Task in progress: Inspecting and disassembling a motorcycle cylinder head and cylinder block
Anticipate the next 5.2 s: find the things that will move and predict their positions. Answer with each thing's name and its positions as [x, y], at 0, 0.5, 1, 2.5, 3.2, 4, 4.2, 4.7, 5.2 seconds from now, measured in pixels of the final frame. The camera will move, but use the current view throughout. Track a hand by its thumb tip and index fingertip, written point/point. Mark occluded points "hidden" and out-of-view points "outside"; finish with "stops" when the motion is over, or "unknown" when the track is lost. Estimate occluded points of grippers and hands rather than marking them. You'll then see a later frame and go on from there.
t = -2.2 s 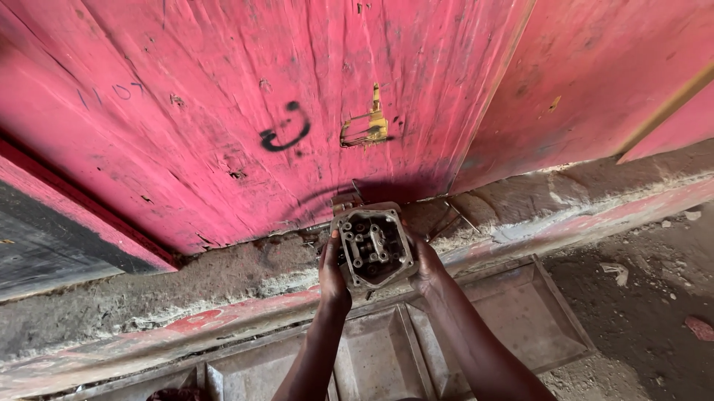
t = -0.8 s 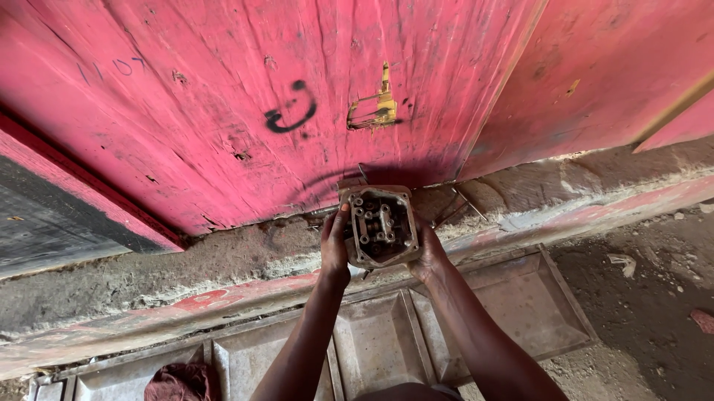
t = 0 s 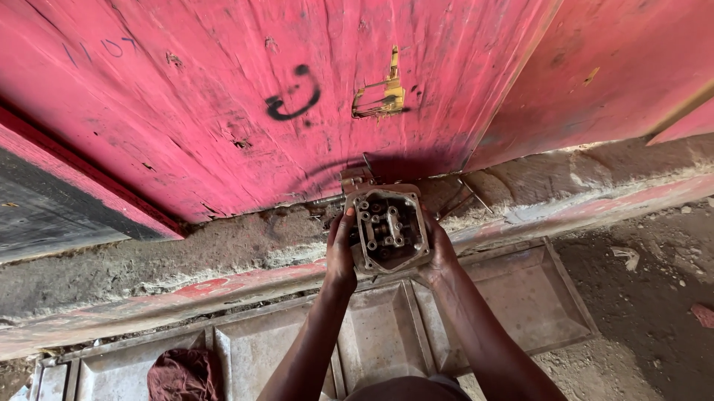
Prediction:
left hand: [346, 214]/[346, 213] [342, 202]/[345, 201] [347, 203]/[358, 201] [348, 204]/[347, 204] [354, 203]/[357, 199] stops
right hand: [417, 204]/[400, 208] [421, 202]/[406, 205] [416, 202]/[402, 204] [422, 206]/[404, 207] [426, 203]/[403, 207] [423, 205]/[401, 209] [426, 206]/[406, 209] [420, 206]/[404, 209] [422, 214]/[414, 212]

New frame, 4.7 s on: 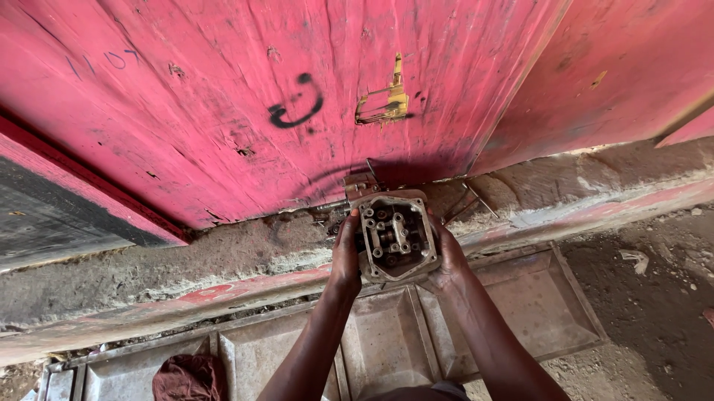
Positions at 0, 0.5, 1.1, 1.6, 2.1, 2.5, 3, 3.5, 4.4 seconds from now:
left hand: [358, 210]/[360, 208] [354, 209]/[358, 207] [354, 206]/[356, 205] [351, 208]/[355, 207] [348, 211]/[356, 213] [344, 211]/[354, 215] [348, 208]/[358, 213] stops
right hand: [426, 213]/[409, 216] [427, 221]/[419, 218] [423, 216]/[413, 216] [424, 218]/[414, 217] [422, 216]/[407, 222] [432, 200]/[420, 206] [429, 196]/[423, 197] [428, 195]/[420, 199] [420, 187]/[416, 193]

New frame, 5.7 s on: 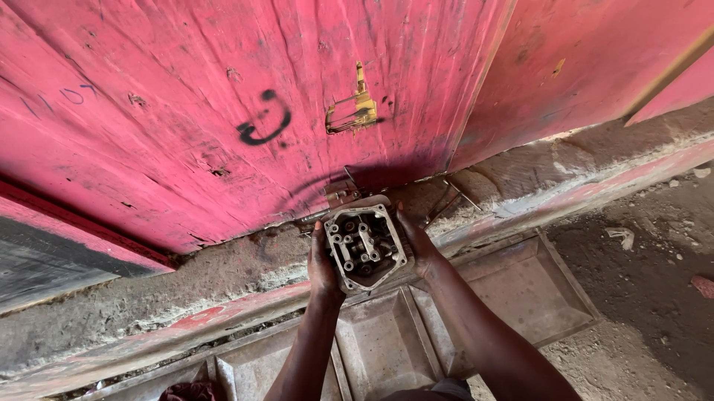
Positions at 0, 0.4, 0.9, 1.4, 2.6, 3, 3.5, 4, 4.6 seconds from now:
right hand: [393, 207]/[382, 212] [393, 208]/[384, 216] [386, 203]/[378, 207] [395, 202]/[386, 207] [381, 196]/[384, 200] [382, 189]/[384, 190] [381, 202]/[381, 199] [385, 184]/[383, 182] [382, 221]/[383, 204]

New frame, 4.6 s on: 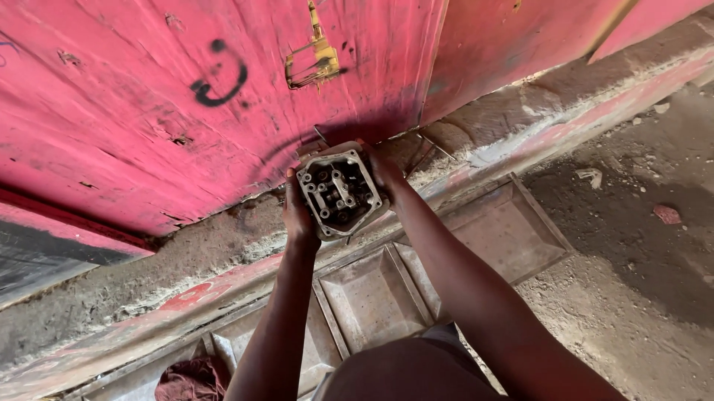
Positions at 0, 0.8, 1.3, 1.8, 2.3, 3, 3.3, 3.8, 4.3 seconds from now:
left hand: [285, 171]/[303, 179] [292, 174]/[308, 180] [296, 205]/[313, 207] [300, 198]/[326, 195] [291, 192]/[328, 184] [300, 183]/[325, 186] [304, 185]/[328, 188] [302, 185]/[326, 188] [299, 187]/[322, 188]
right hand: [357, 168]/[357, 154] [343, 178]/[356, 154] [354, 174]/[361, 158] [353, 178]/[359, 160] [350, 176]/[357, 156] [343, 167]/[345, 148] [339, 167]/[345, 150] [343, 165]/[347, 150] [349, 163]/[354, 149]

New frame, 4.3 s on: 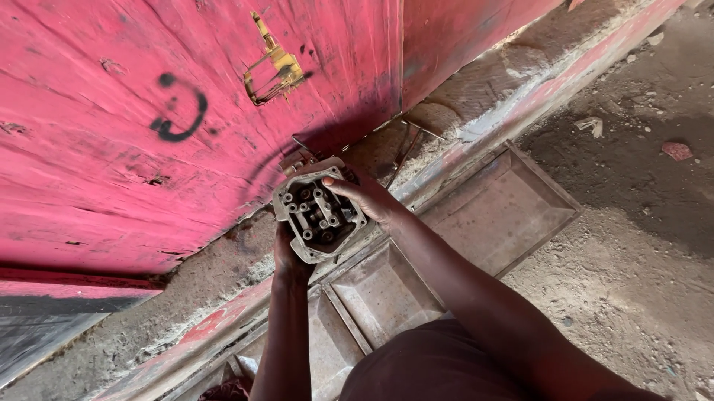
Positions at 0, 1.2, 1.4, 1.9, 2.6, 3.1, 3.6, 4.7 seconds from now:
left hand: [278, 206]/[302, 202] [280, 209]/[304, 201] [281, 207]/[304, 199] [285, 204]/[308, 202] [282, 208]/[302, 200] [292, 211]/[293, 214] [300, 219]/[299, 213] [295, 213]/[307, 205]
right hand: [319, 176]/[325, 156] [316, 174]/[325, 158] [313, 177]/[324, 158] [318, 165]/[323, 153] [330, 170]/[330, 165] [339, 160]/[343, 163] [322, 170]/[326, 170] [357, 183]/[359, 170]

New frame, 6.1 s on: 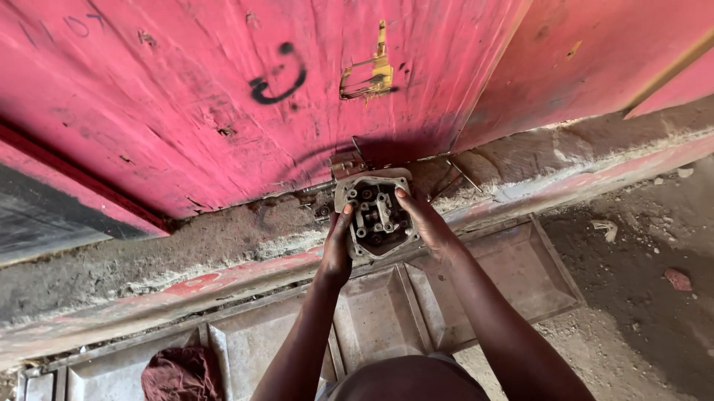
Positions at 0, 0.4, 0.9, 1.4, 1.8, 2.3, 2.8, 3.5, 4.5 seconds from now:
finned metal cylinder head: [377, 215] [377, 214] [377, 212] [377, 214] [378, 214] [375, 213] [373, 213] [378, 198] [465, 232]
left hand: [348, 204]/[347, 197] [338, 189]/[340, 185] [339, 190]/[343, 183] [339, 186]/[348, 178] [339, 186]/[350, 178] [336, 186]/[343, 177] [339, 181]/[348, 177] [334, 170]/[346, 160] [353, 220]/[355, 216]
right hand: [392, 184]/[408, 173] [389, 182]/[408, 169] [389, 183]/[406, 172] [384, 181]/[405, 172] [385, 183]/[404, 172] [386, 188]/[404, 173] [380, 184]/[399, 169] [383, 181]/[403, 151] [447, 203]/[418, 192]

